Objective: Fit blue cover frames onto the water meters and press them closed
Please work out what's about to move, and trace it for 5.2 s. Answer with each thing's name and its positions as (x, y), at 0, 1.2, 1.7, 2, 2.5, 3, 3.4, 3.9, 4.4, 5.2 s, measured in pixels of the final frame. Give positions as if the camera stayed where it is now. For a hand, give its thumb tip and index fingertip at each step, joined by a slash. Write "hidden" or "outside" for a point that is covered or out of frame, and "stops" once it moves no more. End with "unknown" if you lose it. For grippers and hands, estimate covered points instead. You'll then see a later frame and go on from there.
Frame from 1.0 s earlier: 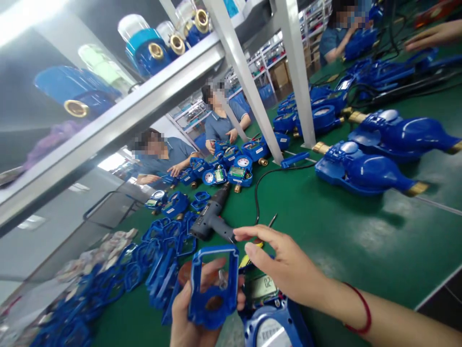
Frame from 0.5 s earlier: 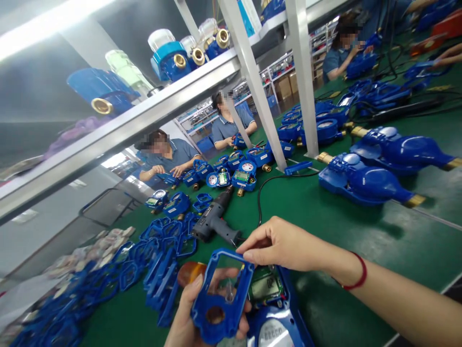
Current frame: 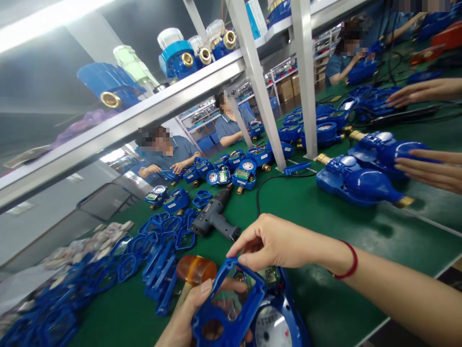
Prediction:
blue cover frame with clear window: (228, 307) (210, 307) (211, 304) (214, 305) (237, 281) (255, 278) (252, 281) (255, 279) (247, 278) (254, 275)
blue water meter with LCD and dial: (273, 313) (273, 313) (273, 313) (273, 313) (273, 313) (270, 313) (269, 314) (269, 312) (263, 309) (265, 310)
right hand: (242, 267)/(229, 262) (241, 286)/(223, 252) (243, 286)/(224, 251) (243, 290)/(224, 258) (281, 263)/(276, 237) (283, 292)/(280, 258) (278, 301)/(281, 257) (277, 306)/(280, 258) (267, 309)/(271, 255) (267, 310)/(268, 254)

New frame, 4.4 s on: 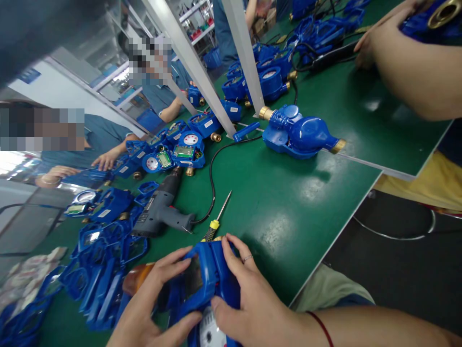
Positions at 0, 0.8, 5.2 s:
blue water meter with LCD and dial: (217, 301) (219, 300) (195, 305)
left hand: (193, 305)/(187, 263) (197, 303)/(201, 270) unknown
right hand: (216, 306)/(223, 239) (215, 307)/(219, 239) (188, 310)/(193, 244)

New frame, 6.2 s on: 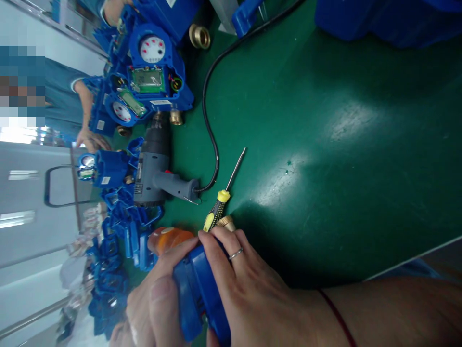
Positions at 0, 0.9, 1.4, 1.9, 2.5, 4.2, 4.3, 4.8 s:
blue cover frame with clear window: (182, 305) (192, 313) (206, 294) (191, 285) (182, 281) (179, 289) (180, 290) (180, 293)
blue water meter with LCD and dial: (213, 289) (244, 322) (244, 317) (237, 317) (230, 301) (230, 303) (231, 304) (233, 308)
right hand: (217, 322)/(202, 233) (244, 322)/(247, 219) (237, 333)/(251, 216) (227, 332)/(243, 221) (219, 336)/(241, 224) (218, 336)/(237, 225) (218, 337)/(237, 225) (221, 333)/(237, 226)

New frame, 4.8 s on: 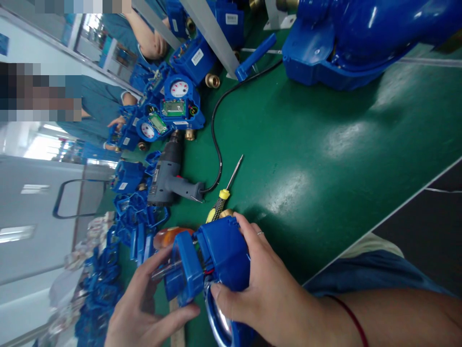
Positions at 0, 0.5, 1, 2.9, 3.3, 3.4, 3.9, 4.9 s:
blue cover frame with clear window: (183, 269) (187, 266) (191, 264) hidden (196, 262) (199, 264) (223, 330) outside
blue water meter with LCD and dial: (227, 272) (229, 271) (226, 269) (221, 262) (232, 275) (235, 276) (226, 278) (241, 294)
left hand: (193, 298)/(168, 251) (194, 296)/(173, 249) (192, 289)/(172, 241) unknown
right hand: (217, 288)/(233, 212) (219, 288)/(234, 212) (217, 288)/(237, 213) (221, 318)/(232, 218) (207, 298)/(233, 213) (205, 301)/(225, 222) (256, 312)/(197, 246) (252, 341)/(230, 271)

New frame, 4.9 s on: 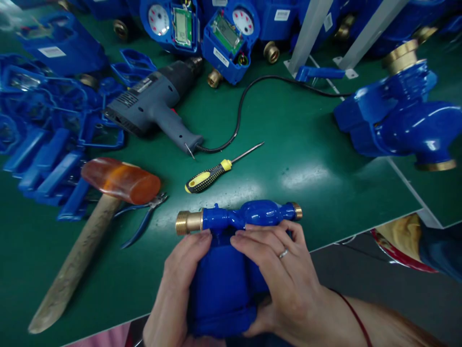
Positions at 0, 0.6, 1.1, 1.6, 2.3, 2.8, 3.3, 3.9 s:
blue cover frame with clear window: (222, 322) (226, 309) (222, 303) (222, 291) (227, 302) (236, 288) (201, 258) (194, 216)
blue water meter with LCD and dial: (232, 265) (230, 255) (228, 249) (225, 241) (231, 250) (235, 241) (230, 228) (218, 262)
left hand: (235, 324)/(207, 245) (217, 277)/(207, 233) (188, 298)/(202, 226) (168, 252)/(209, 224) (234, 315)/(215, 221) (212, 267)/(218, 217) (228, 306)/(166, 218) (201, 240)/(188, 189)
right hand: (227, 310)/(233, 241) (226, 301)/(232, 233) (225, 304)/(224, 225) (220, 288)/(224, 229) (227, 307)/(225, 231) (226, 271)/(230, 233) (223, 261)/(247, 197) (211, 285)/(240, 214)

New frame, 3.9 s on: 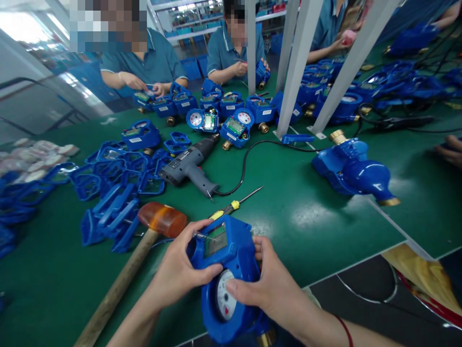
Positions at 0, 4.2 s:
blue cover frame with clear window: (214, 243) (185, 211)
blue water meter with LCD and dial: (231, 278) (241, 247)
left hand: (219, 261)/(211, 223) (197, 214)/(183, 183)
right hand: (228, 288)/(246, 242) (257, 270)/(236, 215)

